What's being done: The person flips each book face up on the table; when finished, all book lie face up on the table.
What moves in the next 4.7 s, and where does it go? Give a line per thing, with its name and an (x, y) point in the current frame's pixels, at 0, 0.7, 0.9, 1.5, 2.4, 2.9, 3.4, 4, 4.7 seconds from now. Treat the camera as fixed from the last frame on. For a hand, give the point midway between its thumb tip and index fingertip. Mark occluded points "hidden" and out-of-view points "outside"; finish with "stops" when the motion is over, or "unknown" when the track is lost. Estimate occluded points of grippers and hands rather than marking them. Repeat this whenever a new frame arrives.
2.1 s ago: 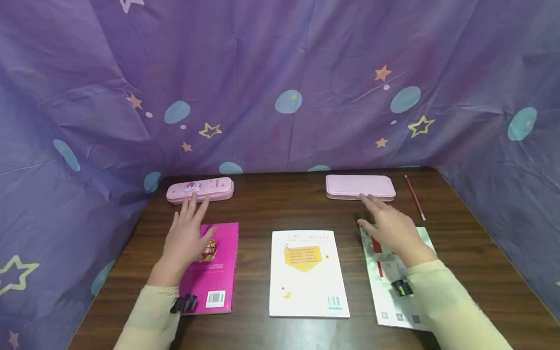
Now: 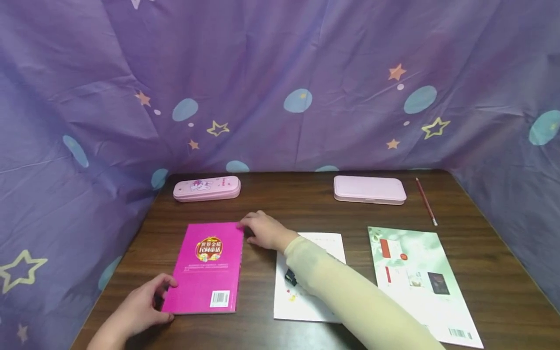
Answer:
magenta book: (207, 266) (207, 266) (207, 265) (204, 258) (194, 235) (197, 231) (201, 239) (214, 259) (215, 260)
left hand: (186, 298) (186, 297) (187, 297) (181, 293) (153, 261) (153, 255) (162, 259) (177, 274) (181, 273)
right hand: (251, 231) (247, 231) (247, 230) (249, 228) (251, 209) (253, 206) (256, 217) (258, 237) (260, 243)

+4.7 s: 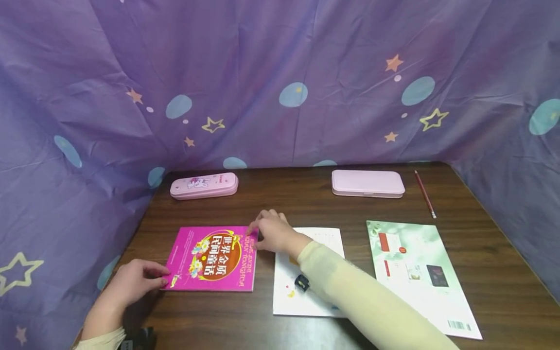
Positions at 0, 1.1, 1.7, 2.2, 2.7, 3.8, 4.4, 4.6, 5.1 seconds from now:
left hand: (180, 272) (193, 231) (188, 236) (181, 253) (179, 271) (187, 279) (229, 236) (246, 239) (276, 260)
right hand: (259, 240) (256, 282) (260, 270) (263, 252) (261, 238) (261, 228) (300, 235) (315, 235) (339, 234)

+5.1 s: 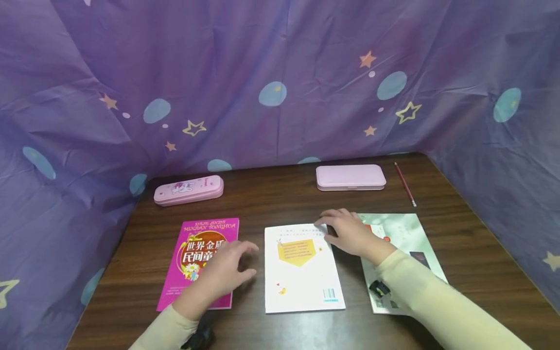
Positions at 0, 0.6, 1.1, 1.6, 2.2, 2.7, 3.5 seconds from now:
white book with orange bear cover: (301, 265) (301, 265) (301, 265) (301, 265) (301, 264) (299, 253) (291, 227)
left hand: (265, 258) (280, 287) (281, 290) (280, 294) (281, 296) (275, 288) (257, 259)
right hand: (326, 229) (331, 231) (329, 231) (330, 231) (331, 229) (332, 217) (336, 197)

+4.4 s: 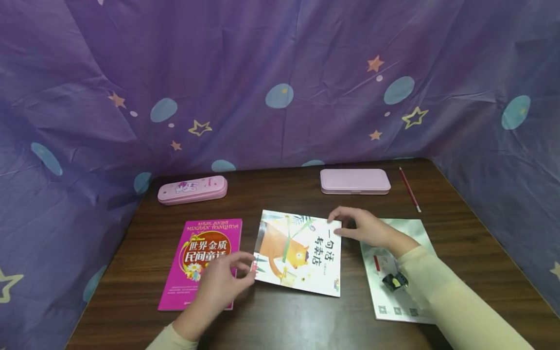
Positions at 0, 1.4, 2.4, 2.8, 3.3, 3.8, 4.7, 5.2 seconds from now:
left hand: (264, 265) (273, 247) (271, 244) (267, 254) (267, 271) (274, 285) (282, 290) (309, 280)
right hand: (337, 225) (341, 262) (347, 273) (347, 258) (344, 243) (337, 230) (336, 230) (368, 229)

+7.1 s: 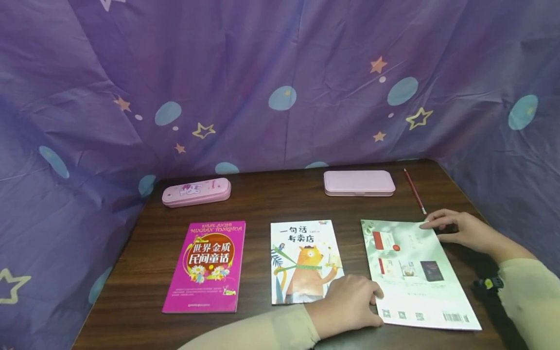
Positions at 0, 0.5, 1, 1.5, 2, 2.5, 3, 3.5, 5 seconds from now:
white magazine with pale green back: (411, 270) (413, 268) (414, 269) (414, 258) (416, 239) (409, 231) (409, 223) (406, 246) (407, 261)
left hand: (388, 305) (388, 308) (386, 305) (378, 290) (376, 269) (370, 252) (368, 244) (368, 255) (361, 252)
right hand: (432, 233) (432, 233) (434, 233) (443, 225) (448, 209) (455, 202) (454, 200) (449, 220) (446, 248)

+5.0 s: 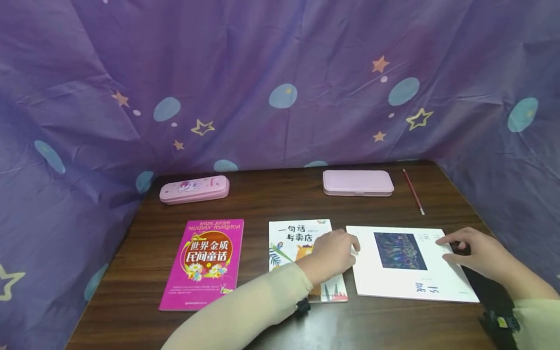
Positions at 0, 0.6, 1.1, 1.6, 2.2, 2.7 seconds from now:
white magazine with pale green back: (405, 262) (404, 261) (405, 260) (408, 263) (412, 271) (409, 272)
left hand: (360, 252) (356, 232) (355, 234) (358, 253) (364, 283) (378, 302)
right hand: (444, 249) (462, 282) (466, 283) (471, 271) (455, 246) (435, 232)

